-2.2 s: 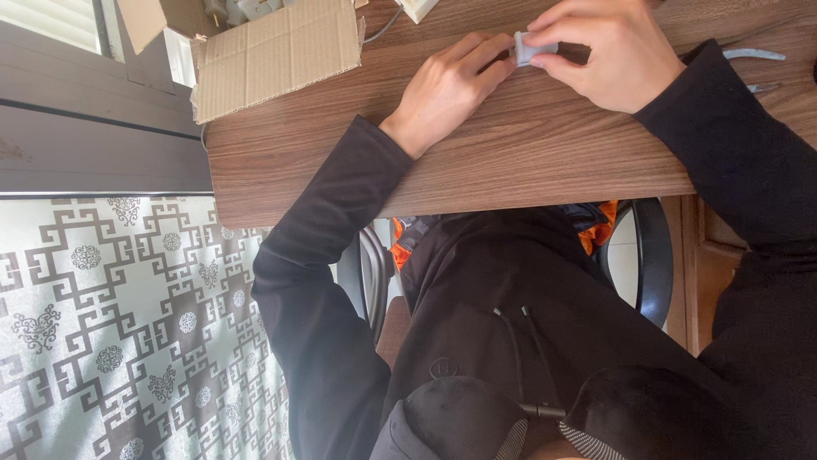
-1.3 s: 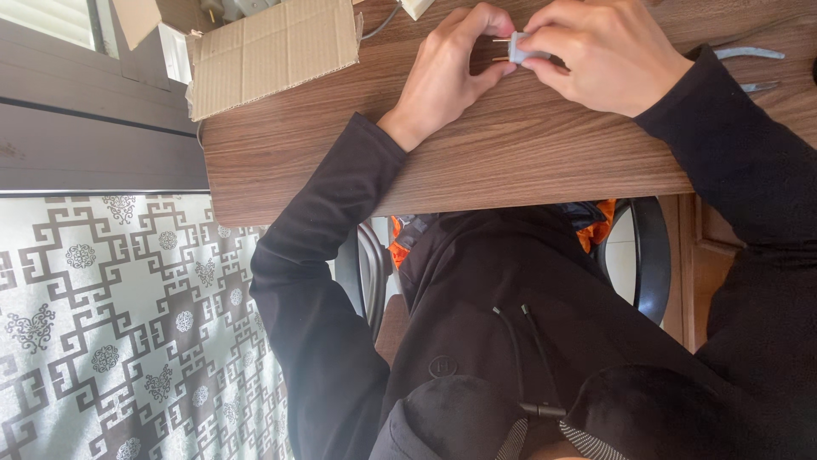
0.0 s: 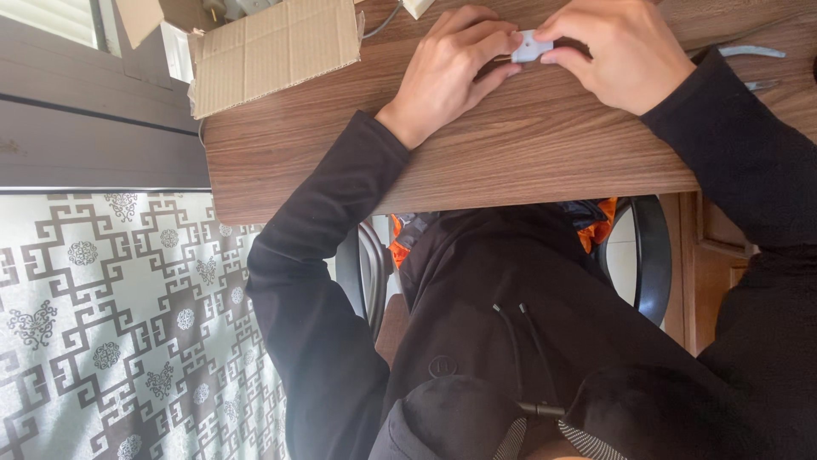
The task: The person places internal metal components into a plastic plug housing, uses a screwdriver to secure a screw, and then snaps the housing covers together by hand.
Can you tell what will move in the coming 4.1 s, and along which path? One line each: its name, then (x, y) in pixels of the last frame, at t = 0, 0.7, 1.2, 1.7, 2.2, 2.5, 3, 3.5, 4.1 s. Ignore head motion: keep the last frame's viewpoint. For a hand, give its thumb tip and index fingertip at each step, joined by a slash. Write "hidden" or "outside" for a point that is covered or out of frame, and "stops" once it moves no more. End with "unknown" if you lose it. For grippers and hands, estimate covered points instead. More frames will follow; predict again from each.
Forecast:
white plug housing base with brass pins and cord: (526, 51) (535, 44) (541, 67) (533, 69) (527, 88) (523, 71) (520, 31) (536, 43) (534, 45)
white plug housing cover: (532, 45) (541, 35) (542, 57) (531, 59) (528, 79) (523, 62) (534, 33) (550, 41) (546, 44)
left hand: (519, 62)/(515, 44) (531, 60)/(531, 8) (526, 76)/(535, 45) (534, 79)/(538, 44) (534, 86)/(527, 72) (524, 75)/(520, 59) (538, 51)/outside (539, 65)/(538, 15) (541, 72)/(537, 21)
right hand: (541, 49)/(540, 35) (532, 42)/(549, 24) (531, 65)/(548, 47) (545, 63)/(548, 50) (540, 98)/(535, 61) (563, 51)/(542, 46) (527, 34)/(541, 15) (544, 53)/(557, 16) (540, 55)/(550, 21)

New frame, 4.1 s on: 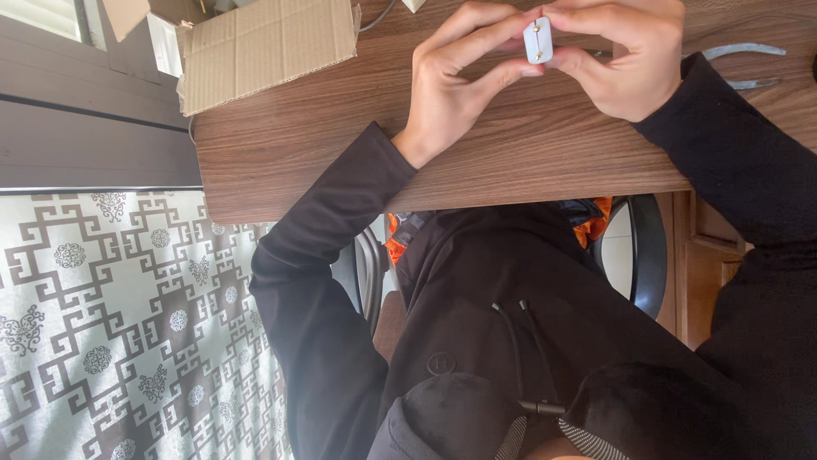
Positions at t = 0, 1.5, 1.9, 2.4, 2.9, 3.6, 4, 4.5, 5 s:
white plug housing base with brass pins and cord: (532, 41) (522, 28) (523, 23) (519, 19) (519, 20) (517, 20) (514, 20) (507, 29) (508, 33)
white plug housing cover: (545, 40) (572, 7) (586, 6) (590, 10) (590, 9) (589, 7) (564, 15) (530, 26) (515, 25)
left hand: (540, 69)/(536, 17) (507, 23)/(509, 12) (503, 19)/(506, 6) (495, 13)/(503, 3) (498, 14)/(507, 2) (498, 15)/(502, 3) (496, 15)/(499, 4) (505, 21)/(508, 10) (502, 18)/(509, 4)
right hand: (538, 51)/(549, 16) (558, 13)/(578, 13) (563, 9)/(570, 21) (551, 25)/(561, 33) (551, 26)/(565, 35) (548, 24)/(561, 30) unknown

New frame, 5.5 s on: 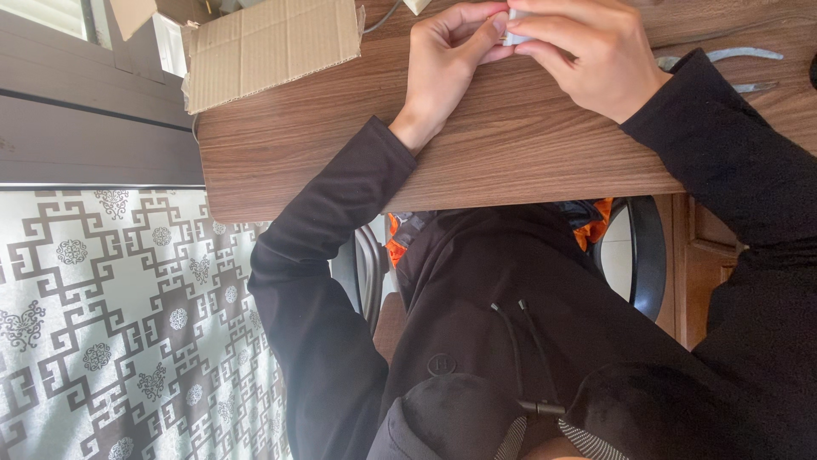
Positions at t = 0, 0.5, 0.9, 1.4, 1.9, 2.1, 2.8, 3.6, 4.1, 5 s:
white plug housing base with brass pins and cord: (513, 36) (511, 34) (526, 32) (533, 55) (525, 60) (523, 54) (528, 81) (533, 51) (528, 34) (520, 36)
white plug housing cover: (518, 26) (516, 24) (531, 23) (533, 46) (527, 51) (527, 47) (523, 73) (545, 52) (540, 33) (532, 33)
left hand: (504, 21)/(512, 7) (505, 21)/(510, 4) (525, 50)/(513, 2) (521, 57)/(532, 32) (530, 64)/(530, 37) (526, 60)/(526, 41) (535, 78)/(539, 54) (542, 78)/(547, 33) (538, 63)/(532, 6) (508, 23)/(520, 1)

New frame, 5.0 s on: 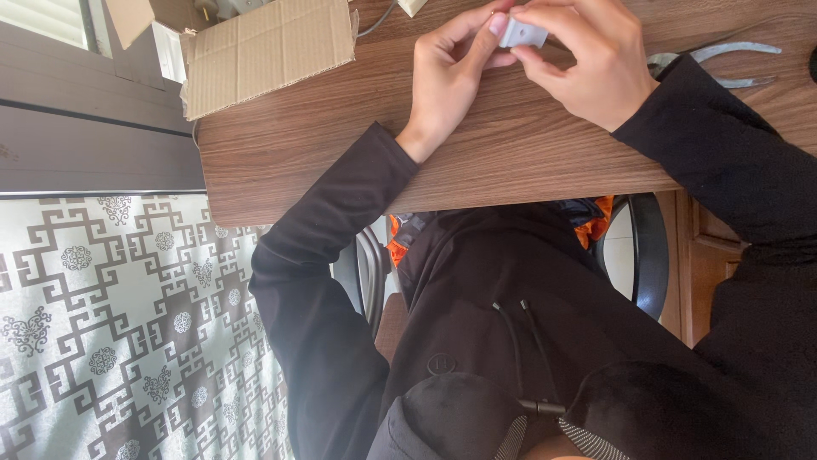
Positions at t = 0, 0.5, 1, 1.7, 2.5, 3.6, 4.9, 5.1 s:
white plug housing base with brass pins and cord: (513, 36) (509, 18) (499, 9) (496, 1) (499, 5) (515, 21) (507, 25) (507, 24)
white plug housing cover: (526, 33) (557, 22) (588, 10) hidden hidden hidden hidden hidden
left hand: (501, 24)/(513, 1) (487, 5)/(505, 8) outside (480, 1)/outside (483, 5)/outside (499, 18)/outside (495, 20)/(503, 7) (493, 17)/(501, 6)

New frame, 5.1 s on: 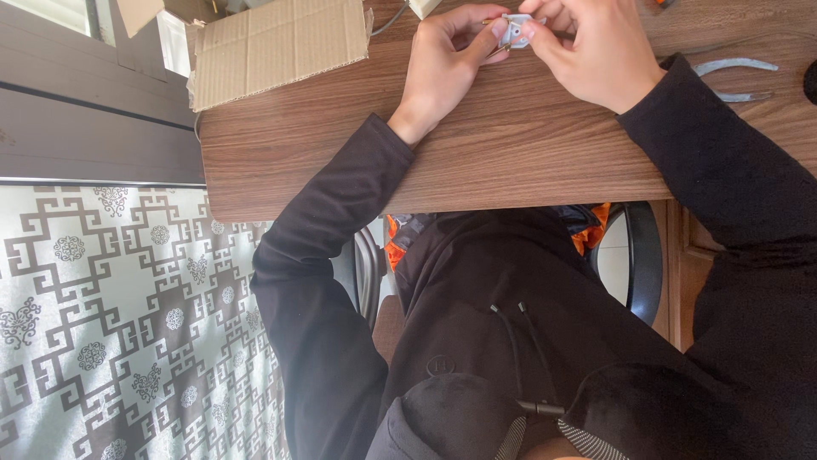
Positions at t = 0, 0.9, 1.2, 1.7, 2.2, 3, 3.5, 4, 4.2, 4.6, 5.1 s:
left hand: (503, 25)/(511, 15) (506, 26)/(511, 20) (507, 25)/(513, 24) (504, 29)/(513, 18) (508, 27)/(517, 19) (501, 19)/(506, 11) (508, 26)/(517, 17) (508, 26)/(515, 21) (512, 33)/(522, 21) (507, 25)/(514, 17) (513, 32)/(523, 29)
right hand: (523, 24)/(529, 20) (517, 46)/(521, 40) (515, 46)/(521, 41) (518, 40)/(515, 39) (512, 41)/(511, 40) (537, 35)/(537, 22) (543, 36)/(543, 27) (528, 34)/(535, 34) (527, 38)/(539, 40) (530, 36)/(533, 31) (528, 38)/(533, 47)

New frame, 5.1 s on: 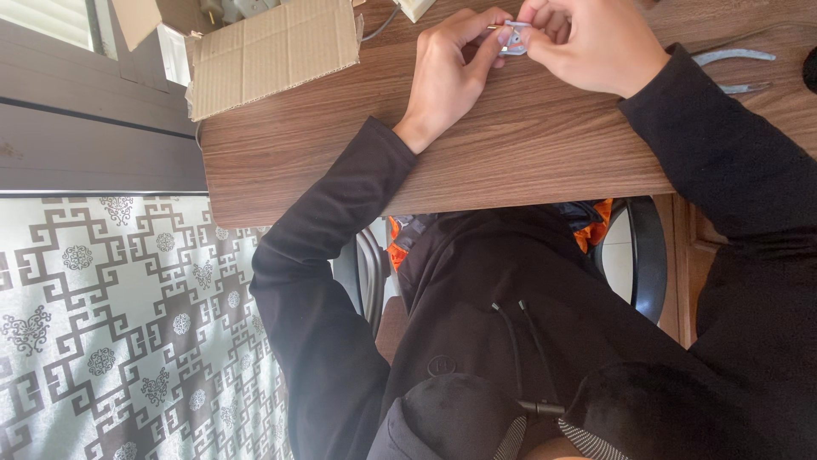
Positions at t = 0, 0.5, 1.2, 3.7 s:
white plug housing base with brass pins and cord: (514, 38) (515, 43) (515, 40) (489, 28)
left hand: (504, 30)/(514, 27) (509, 36)/(516, 27) (507, 31)/(514, 33) (481, 16)/(491, 14)

